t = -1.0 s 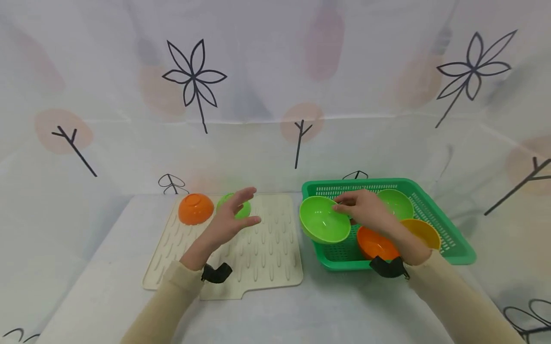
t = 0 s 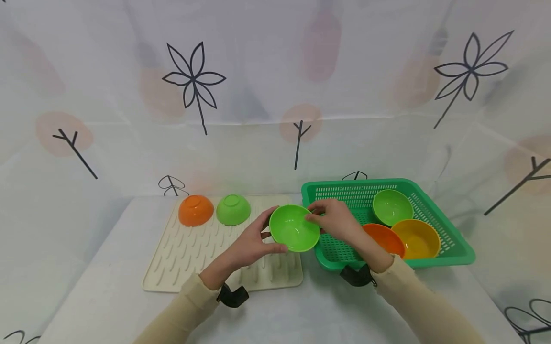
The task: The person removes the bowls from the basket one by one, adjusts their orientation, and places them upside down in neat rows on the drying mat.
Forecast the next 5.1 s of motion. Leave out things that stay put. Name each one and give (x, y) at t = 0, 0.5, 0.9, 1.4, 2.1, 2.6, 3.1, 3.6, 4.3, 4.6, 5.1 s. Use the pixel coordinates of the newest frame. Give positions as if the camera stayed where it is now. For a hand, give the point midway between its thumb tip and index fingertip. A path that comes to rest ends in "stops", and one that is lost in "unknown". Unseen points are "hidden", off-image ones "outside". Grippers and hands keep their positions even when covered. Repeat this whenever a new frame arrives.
green plastic bowl: (294, 228) (291, 228) (289, 230) (286, 230) (281, 225) (283, 229) (282, 230) (278, 232) (269, 219) (267, 216) (269, 212)
left hand: (293, 227) (289, 228) (287, 234) (282, 235) (280, 232) (282, 236) (283, 232) (280, 232) (271, 220) (269, 217) (272, 213)
right hand: (314, 217) (314, 216) (314, 221) (310, 222) (305, 223) (301, 225) (298, 226) (296, 230) (289, 220) (287, 217) (289, 213)

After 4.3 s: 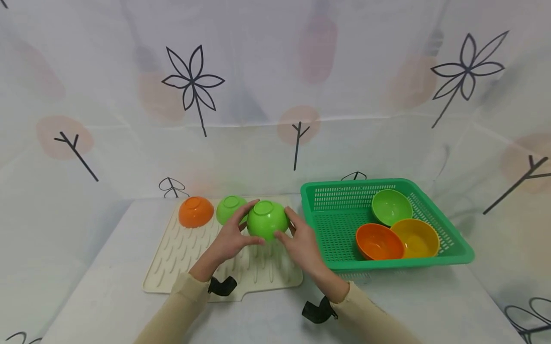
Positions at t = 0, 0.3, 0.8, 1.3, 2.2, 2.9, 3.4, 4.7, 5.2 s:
left hand: (270, 221) (268, 218) (271, 213) (274, 208) stops
right hand: (288, 220) (286, 217) (288, 214) (288, 212) (288, 212) (283, 214) (283, 204) (373, 199) (375, 226)

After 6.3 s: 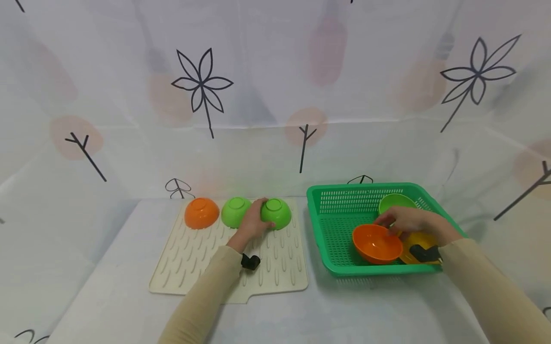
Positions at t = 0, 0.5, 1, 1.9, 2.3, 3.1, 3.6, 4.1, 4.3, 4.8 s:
orange plastic bowl: (377, 244) (368, 226) (359, 219) (341, 226) (323, 233) (296, 231) (293, 231) stops
left hand: (278, 211) (278, 212) (278, 211) (278, 212) (296, 230) (294, 231) (290, 231) (288, 234) stops
right hand: (389, 233) (384, 215) (378, 209) (362, 216) (344, 222) (319, 222) stops

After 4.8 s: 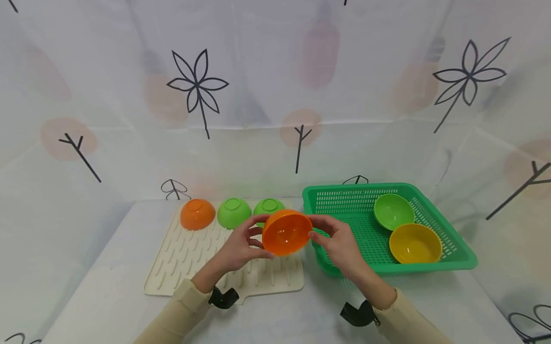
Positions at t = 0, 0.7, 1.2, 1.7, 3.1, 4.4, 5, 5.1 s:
orange plastic bowl: (287, 233) (284, 230) (288, 236) (287, 237) (279, 240) (232, 251) (211, 252) (209, 252)
left hand: (282, 236) (281, 237) (286, 245) (284, 242) (280, 242) (236, 250) (217, 248) (214, 248)
right hand: (314, 227) (310, 222) (306, 227) (307, 229) (304, 234) (252, 247) (232, 250) (230, 251)

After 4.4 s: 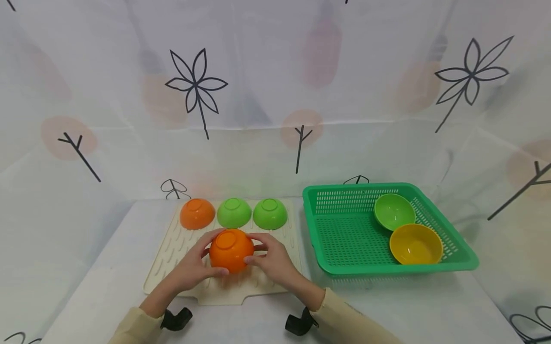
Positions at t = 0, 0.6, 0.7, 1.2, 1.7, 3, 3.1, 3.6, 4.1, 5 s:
orange plastic bowl: (232, 251) (211, 253) (208, 253) (192, 255) stops
left hand: (236, 250) (217, 248) (214, 248) (200, 249) (193, 251) unknown
right hand: (251, 247) (232, 251) (230, 252) (218, 263) (217, 267) (283, 214) (300, 208) (377, 180) (414, 179) (407, 192)

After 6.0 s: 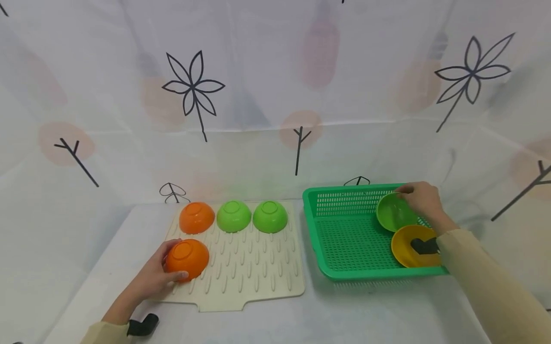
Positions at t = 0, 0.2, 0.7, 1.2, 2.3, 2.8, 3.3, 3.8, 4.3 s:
green plastic bowl: (397, 212) (398, 210) (394, 202) (390, 197) (358, 216) (342, 234) (316, 251) (294, 258) (281, 259)
right hand: (407, 194) (409, 190) (412, 184) (412, 184) (377, 204) (360, 221) (334, 235) (314, 240) (303, 241)

